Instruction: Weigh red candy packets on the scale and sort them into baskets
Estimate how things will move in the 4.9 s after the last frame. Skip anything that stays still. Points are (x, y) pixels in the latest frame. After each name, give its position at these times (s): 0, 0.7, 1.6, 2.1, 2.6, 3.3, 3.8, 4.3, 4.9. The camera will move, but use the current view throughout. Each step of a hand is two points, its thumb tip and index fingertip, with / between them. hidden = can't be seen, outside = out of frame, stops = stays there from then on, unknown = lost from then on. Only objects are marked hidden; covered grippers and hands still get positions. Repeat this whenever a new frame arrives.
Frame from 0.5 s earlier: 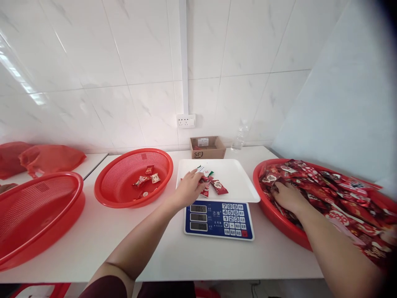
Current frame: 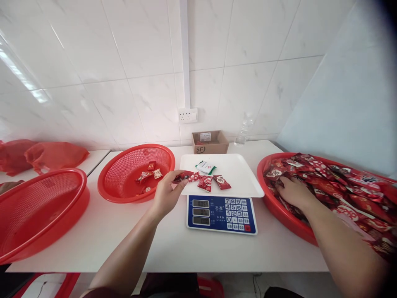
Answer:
red plastic basket: (136, 173) (136, 173) (136, 174) (124, 203) (98, 240) (37, 246) stops
red plastic basket: (40, 211) (40, 211) (40, 211) outside (83, 170) (131, 159) (141, 169) stops
red packet with white dots: (192, 176) (191, 178) (191, 178) (191, 178) (191, 178) (191, 178) (189, 175) (186, 172) (129, 188)
red and white candy packet: (205, 183) (205, 183) (205, 183) (205, 183) (205, 183) (205, 183) (203, 187) (189, 184) (172, 180)
dark red candy packet: (179, 178) (240, 179) hidden hidden hidden hidden hidden hidden hidden
left hand: (187, 180)/(186, 173) (253, 181)/(252, 177) (157, 183)/(156, 177) (91, 202)/(87, 187) (95, 191)/(103, 185) (156, 174)/(153, 163) (211, 187)/(208, 166) (216, 174)/(212, 173) (190, 162)/(187, 151)

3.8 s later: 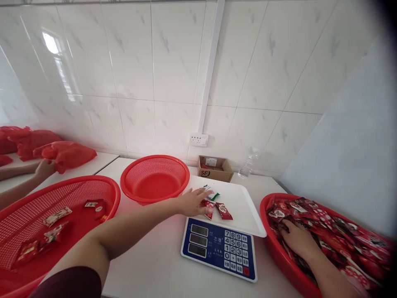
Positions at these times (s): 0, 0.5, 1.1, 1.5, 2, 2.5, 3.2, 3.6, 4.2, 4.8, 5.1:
red plastic basket: (155, 179) (155, 179) (155, 179) (155, 179) (155, 179) (155, 179) (155, 179) (148, 188) (146, 170) stops
red packet with white dots: (193, 195) (192, 192) (155, 184) stops
red and white candy packet: (208, 210) (190, 193) (176, 179) (169, 172) stops
dark red candy packet: (223, 211) (223, 211) (223, 211) (231, 205) hidden hidden hidden hidden hidden hidden hidden
left hand: (215, 213)/(213, 191) (220, 200)/(215, 199) (197, 183)/(195, 172) (234, 210)/(232, 203) (193, 175)/(192, 162) (130, 216)/(137, 189) (133, 205)/(139, 190) (135, 207)/(135, 211) (161, 185)/(161, 178) (174, 199)/(177, 192) (174, 200)/(177, 193)
right hand: (282, 224)/(281, 220) (282, 224)/(280, 219) (282, 224)/(280, 219) (282, 225)/(280, 220) (281, 225)/(281, 221) (282, 225)/(281, 222) (282, 225)/(280, 221) (283, 225)/(280, 220) (284, 223)/(281, 219) (268, 205)/(271, 196) (274, 205)/(272, 207)

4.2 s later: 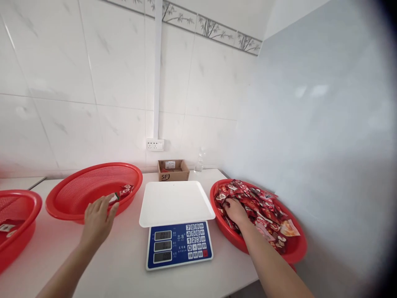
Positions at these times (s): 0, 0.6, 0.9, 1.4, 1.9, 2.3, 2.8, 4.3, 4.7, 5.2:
yellow and red cracker packet: hidden hidden (216, 193) (217, 193) (167, 200) stops
left hand: (115, 203)/(114, 195) (133, 215)/(135, 205) (133, 215)/(136, 206) (133, 215)/(136, 207) (134, 215)/(136, 207) (133, 215)/(136, 207) (135, 215)/(138, 207) stops
right hand: (226, 203)/(224, 201) (214, 193)/(216, 185) (219, 191)/(218, 193) (224, 195)/(225, 187) (200, 189)/(200, 179) (222, 207)/(223, 208) (219, 211)/(212, 201) (246, 199)/(249, 200) (250, 194)/(251, 196) (220, 220)/(215, 213)

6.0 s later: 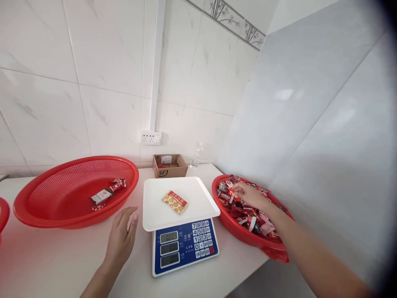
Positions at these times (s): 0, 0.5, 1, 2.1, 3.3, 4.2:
small bright red packet: hidden hidden (201, 193) (186, 207) stops
flat red square packet: hidden hidden hidden hidden (182, 205) (192, 202)
right hand: (236, 193)/(232, 190) (218, 202)/(216, 196) (201, 193)/(200, 190) (226, 203)/(223, 194) (174, 208)/(173, 196) (222, 199)/(221, 202)

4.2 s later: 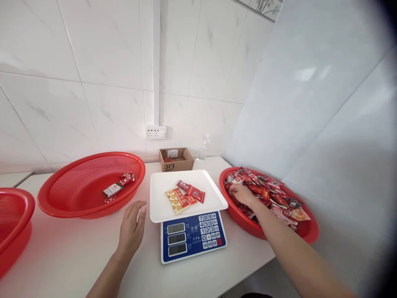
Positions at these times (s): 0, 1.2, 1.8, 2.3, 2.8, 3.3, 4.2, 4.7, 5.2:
left hand: (144, 209)/(146, 204) (143, 210)/(146, 204) (144, 210)/(148, 204) (177, 210)/(180, 205) (202, 200)/(200, 197) (240, 207)/(240, 205) (173, 242)/(177, 232) (159, 249)/(164, 239) (154, 251)/(160, 242)
right hand: (230, 192)/(228, 194) (177, 205)/(173, 191) (223, 185)/(224, 182) (223, 185)/(222, 182) (223, 186)/(220, 182) (235, 184)/(232, 183) (227, 190)/(228, 190) (233, 176)/(237, 175) (239, 184)/(237, 178)

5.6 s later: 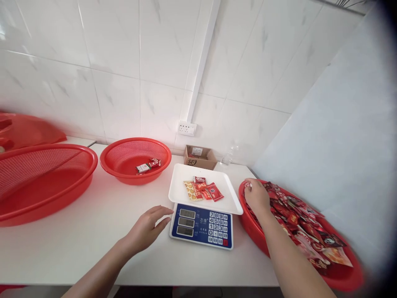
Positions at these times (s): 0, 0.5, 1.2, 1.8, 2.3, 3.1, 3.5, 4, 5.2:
red plastic basket: (43, 180) (43, 180) (43, 180) (43, 180) (43, 180) (43, 180) (43, 180) (43, 180) (149, 158)
red plastic basket: (136, 160) (136, 160) (136, 160) (136, 160) (136, 160) (136, 160) (136, 160) (138, 161) (33, 212)
dark red packet with white label: hidden (213, 194) (229, 201) (220, 200) stops
small dark red and white packet: hidden (219, 184) (216, 175) (216, 175) (215, 174) hidden hidden hidden hidden
left hand: (168, 219)/(174, 214) (168, 219)/(174, 215) (159, 207)/(164, 202) (176, 190)/(179, 184) (180, 189)/(183, 182) (182, 196)/(185, 189) (179, 190)/(181, 184) (143, 176)/(140, 174) (118, 164)/(123, 164)
right hand: (250, 186)/(245, 180) (221, 183)/(216, 178) (254, 188)/(249, 181) (217, 201)/(214, 192) (216, 177)/(213, 172) (260, 191)/(258, 188) (246, 202)/(245, 199) (244, 208)/(242, 198) (245, 208)/(244, 201)

